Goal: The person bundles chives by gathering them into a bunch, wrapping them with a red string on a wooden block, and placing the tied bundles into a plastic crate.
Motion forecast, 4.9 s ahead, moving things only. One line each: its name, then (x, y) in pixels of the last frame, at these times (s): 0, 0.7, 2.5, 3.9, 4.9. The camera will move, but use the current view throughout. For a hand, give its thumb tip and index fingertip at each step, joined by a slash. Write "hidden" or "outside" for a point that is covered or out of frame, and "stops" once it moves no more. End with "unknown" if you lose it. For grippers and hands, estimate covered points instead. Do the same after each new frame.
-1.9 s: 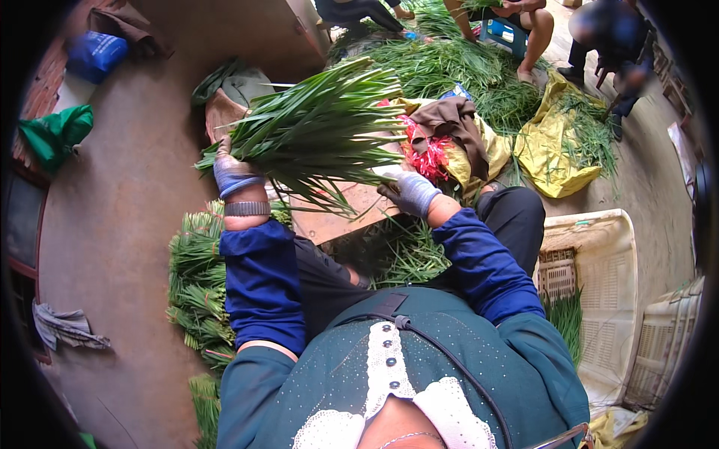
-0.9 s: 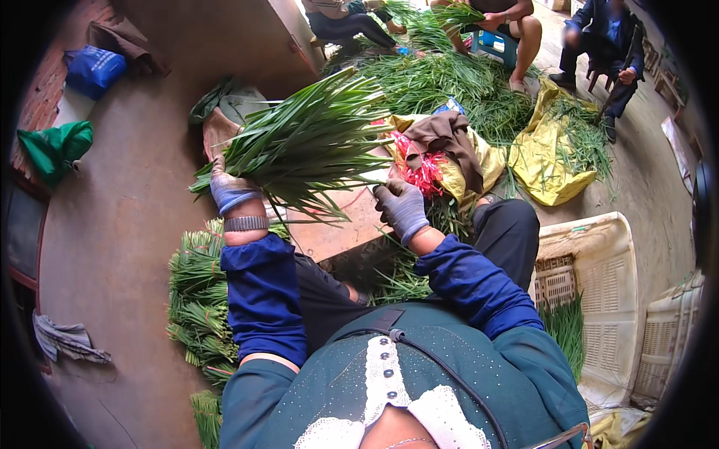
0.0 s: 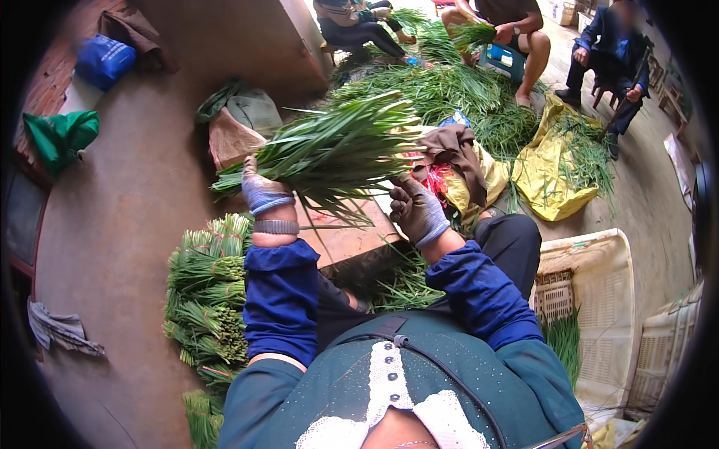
bunch of green chives: (320, 152) (321, 161) (307, 167) (332, 136) (318, 131)
left hand: (246, 156)/(262, 145) (252, 162)/(266, 152) (236, 167)/(250, 159) (251, 141)/(271, 130) (236, 142)/(248, 124)
right hand: (402, 178)/(396, 182) (400, 195)/(400, 197) (419, 204)/(415, 193) (373, 225)/(368, 210) (390, 278)/(381, 253)

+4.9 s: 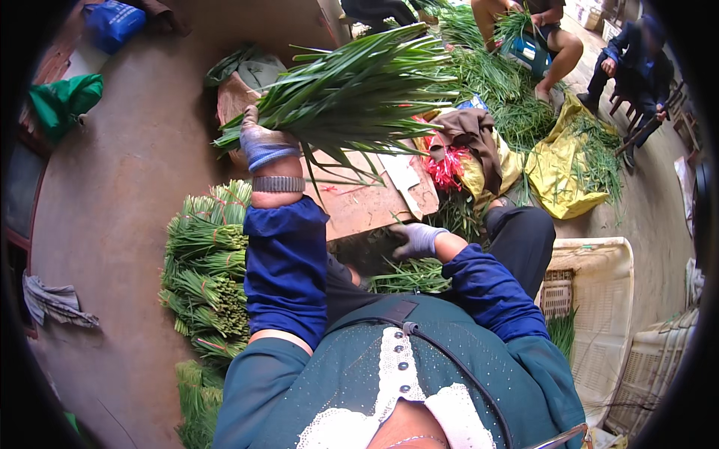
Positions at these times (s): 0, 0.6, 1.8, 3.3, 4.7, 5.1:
bunch of green chives: (337, 99) (349, 105) (357, 128) (417, 170) (403, 192) (374, 187)
left hand: (248, 104)/(261, 86) (260, 113)/(276, 102) (300, 110)/(316, 102) (388, 191)/(416, 184) (402, 206)/(423, 193) (378, 197)/(399, 188)
right hand: (397, 258)/(390, 232) (406, 263)/(402, 249) (374, 214)/(352, 205) (427, 193)/(412, 199) (465, 90)/(463, 84) (466, 204)/(456, 184)

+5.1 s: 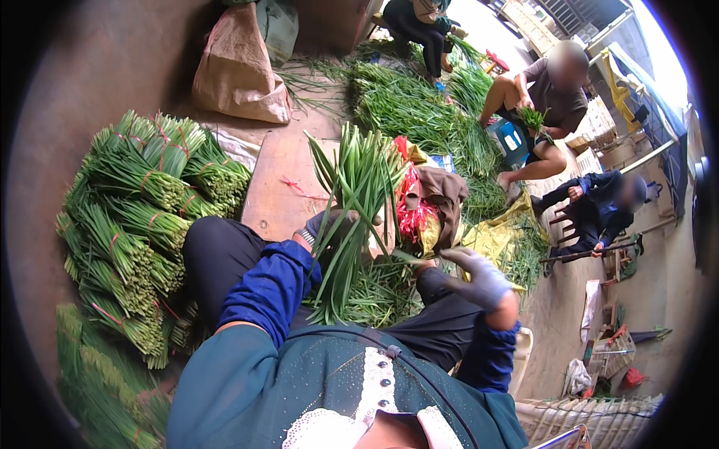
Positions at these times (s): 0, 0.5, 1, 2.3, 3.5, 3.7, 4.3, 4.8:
bunch of green chives: (354, 213) (374, 223) (386, 241) (375, 236) (387, 251) (388, 258) (365, 228) (379, 239)
left hand: (357, 227)/(376, 225) (373, 242)/(388, 239) (377, 261)/(391, 256) (377, 247)/(392, 243) (396, 266)/(403, 257) (391, 266)/(399, 262) (376, 235)/(383, 237) (389, 255)/(401, 249)
right hand: (449, 278)/(448, 256) (418, 205)/(421, 177) (486, 194)/(484, 191) (469, 210)/(462, 219) (414, 193)/(417, 199) (437, 175)/(443, 173) (419, 232)/(426, 223) (414, 186)/(425, 181)

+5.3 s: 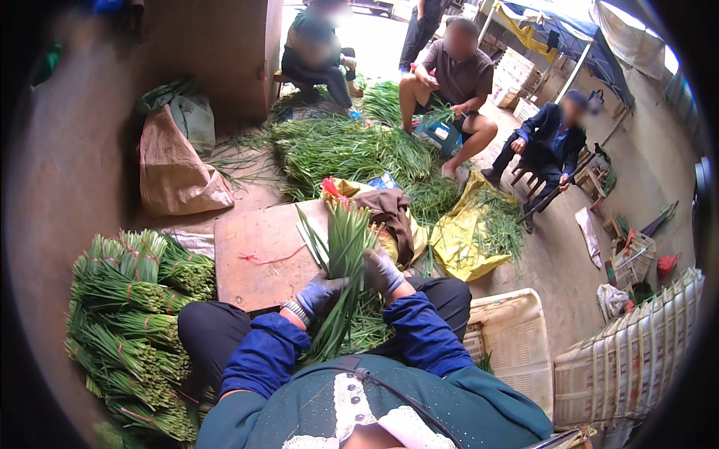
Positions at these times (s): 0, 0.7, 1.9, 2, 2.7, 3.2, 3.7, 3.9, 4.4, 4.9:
bunch of green chives: (343, 269) (343, 280) (351, 270) (350, 270) (361, 278) (364, 280) (354, 247) (328, 295) (352, 265) (342, 237)
left hand: (349, 282)/(354, 271) (341, 291)/(341, 264) (371, 306)/(348, 250) (372, 302)/(353, 254) (374, 308)/(364, 275) (365, 316)/(354, 270) (239, 256)/(235, 242) (248, 263)/(254, 256) (323, 302)/(357, 299) (341, 285)/(355, 273)
right hand: (367, 253)/(353, 232) (354, 250)/(357, 231) (345, 260)/(354, 241) (343, 262)/(353, 242) (355, 254)/(359, 229) (356, 262)/(357, 236) (384, 223)/(408, 190) (327, 278)/(323, 256) (324, 343)/(299, 343) (331, 340)/(308, 348)

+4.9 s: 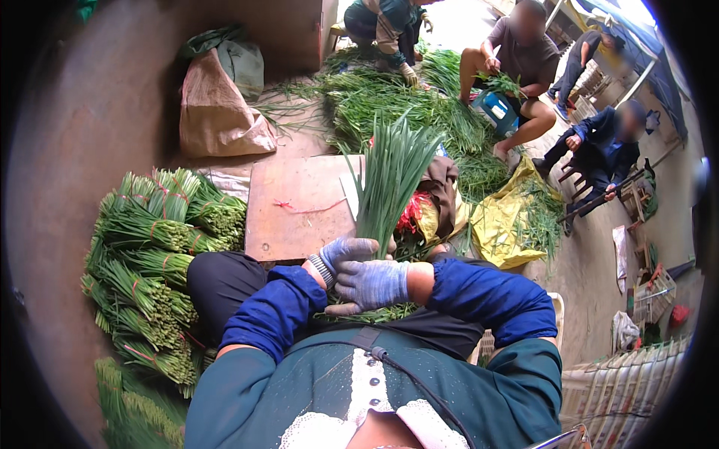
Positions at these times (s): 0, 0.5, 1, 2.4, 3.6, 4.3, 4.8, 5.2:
bunch of green chives: (384, 196) (373, 158) (314, 172) (312, 177) (311, 193) stops
left hand: (375, 247)/(391, 237) (369, 224)/(366, 188) (335, 197)/(334, 181) (332, 194)/(335, 195) (321, 238)/(309, 236) (307, 214)/(303, 222) (326, 219)/(297, 211) (325, 230)/(294, 217)
right hand: (353, 304)/(328, 310) (346, 218)/(350, 191) (307, 196)/(314, 170) (335, 248)/(346, 212) (317, 218)/(322, 212) (306, 220)/(320, 233) (340, 221)/(344, 212) (352, 221)/(351, 221)

